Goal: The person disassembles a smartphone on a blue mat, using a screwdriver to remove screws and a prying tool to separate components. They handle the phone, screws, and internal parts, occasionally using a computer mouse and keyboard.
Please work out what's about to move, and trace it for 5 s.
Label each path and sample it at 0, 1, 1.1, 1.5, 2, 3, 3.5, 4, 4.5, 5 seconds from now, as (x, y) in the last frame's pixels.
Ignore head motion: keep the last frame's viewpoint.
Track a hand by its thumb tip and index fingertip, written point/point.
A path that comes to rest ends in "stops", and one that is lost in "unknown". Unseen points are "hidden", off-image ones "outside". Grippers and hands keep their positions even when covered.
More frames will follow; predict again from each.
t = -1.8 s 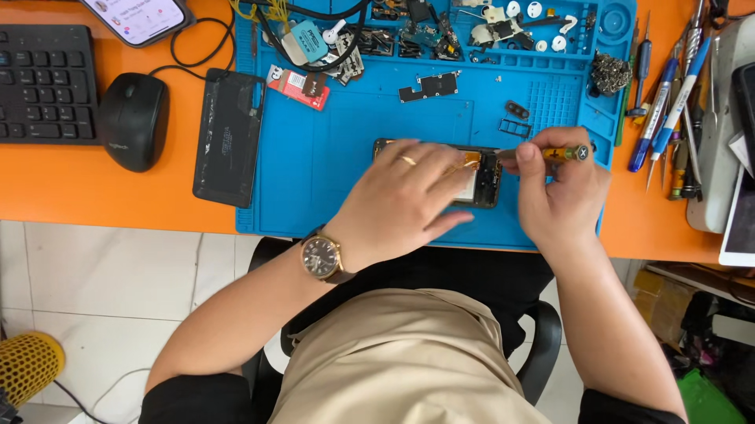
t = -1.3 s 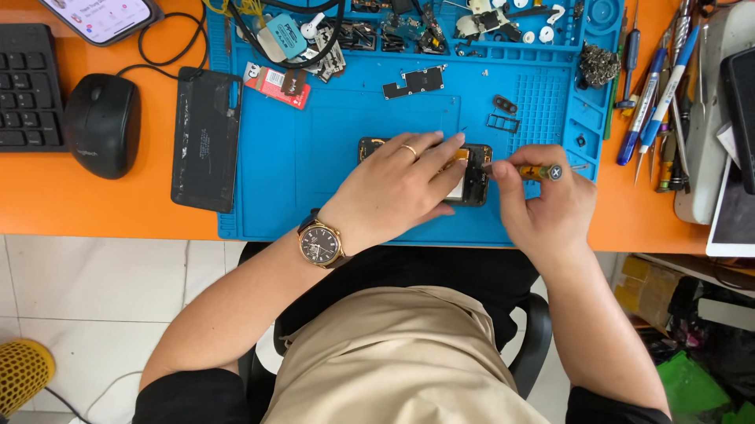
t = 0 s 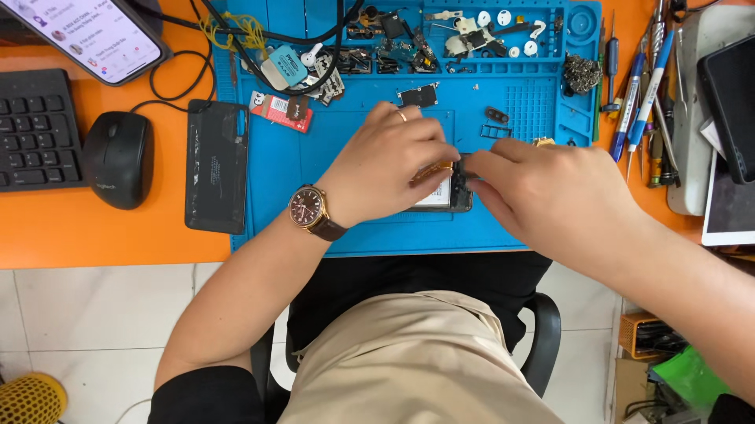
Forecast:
yellow-handled precision screwdriver: (505, 159) (511, 176) (510, 176) (501, 175) (514, 179) (531, 175) (523, 166) (514, 152) (524, 166) (535, 172)
left hand: (451, 171)/(450, 162) (418, 146)/(414, 139) (421, 140)/(416, 132) (432, 135)/(432, 139) (430, 122)/(438, 131) (421, 142)/(417, 141) (407, 133)/(405, 133) (404, 112)/(401, 111) (421, 134)/(420, 132) (425, 151)/(416, 151)
right hand: (478, 186)/(479, 164) (477, 188)/(481, 185) (474, 187)/(493, 190) (492, 204)/(470, 186) (488, 200)/(480, 182) (504, 181)/(504, 176) (472, 175)/(521, 191) (487, 170)/(505, 178) (509, 189)/(487, 171) (506, 180)/(502, 184)

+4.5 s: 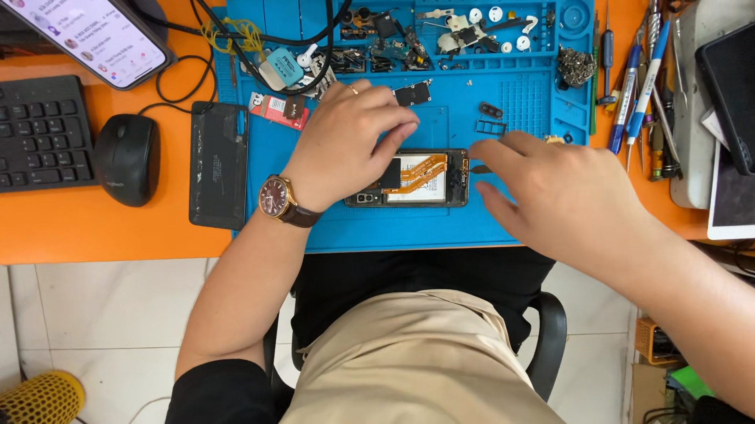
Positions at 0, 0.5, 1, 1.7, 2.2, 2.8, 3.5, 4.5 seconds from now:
yellow-handled precision screwdriver: (514, 157) (524, 162) (516, 174) (510, 174) (512, 170) (554, 170) (603, 172) (524, 200)
left hand: (413, 129)/(413, 127) (418, 146)/(411, 146) (413, 137)/(406, 133) (414, 121)/(417, 114) (444, 180)/(450, 164) (459, 163)/(449, 184) (458, 162)/(455, 166) (429, 225)/(434, 195)
right hand: (500, 180)/(478, 163) (495, 171)/(492, 175) (486, 178)/(496, 183) (490, 191)/(483, 175) (482, 181)/(480, 179) (534, 174)/(539, 169) (595, 157)/(608, 165) (490, 210)/(504, 214)

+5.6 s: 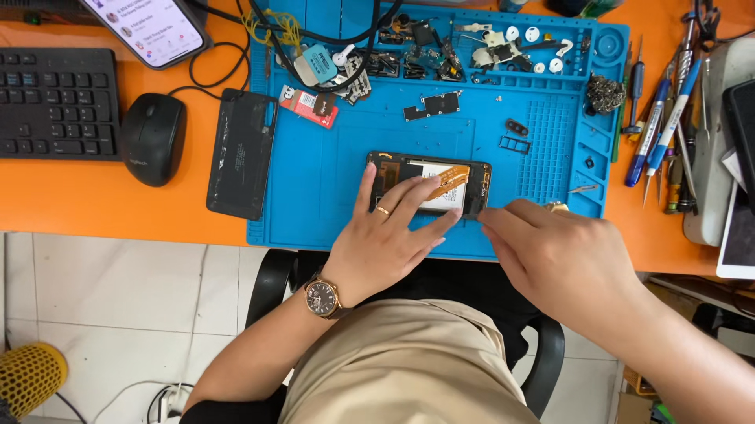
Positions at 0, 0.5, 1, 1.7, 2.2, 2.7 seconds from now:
yellow-handled precision screwdriver: (519, 212) (544, 227) (566, 218) (565, 200) (544, 221) (514, 226)
left hand: (438, 237)/(458, 212) (468, 222)/(465, 219) (425, 177)/(414, 176) (411, 129)/(408, 119) (407, 124)/(419, 111) (408, 130)/(420, 119)
right hand: (486, 233)/(486, 214) (516, 231)/(506, 224) (543, 215)/(537, 206) (563, 192)/(574, 189) (529, 218)/(532, 212) (495, 218)/(507, 216)

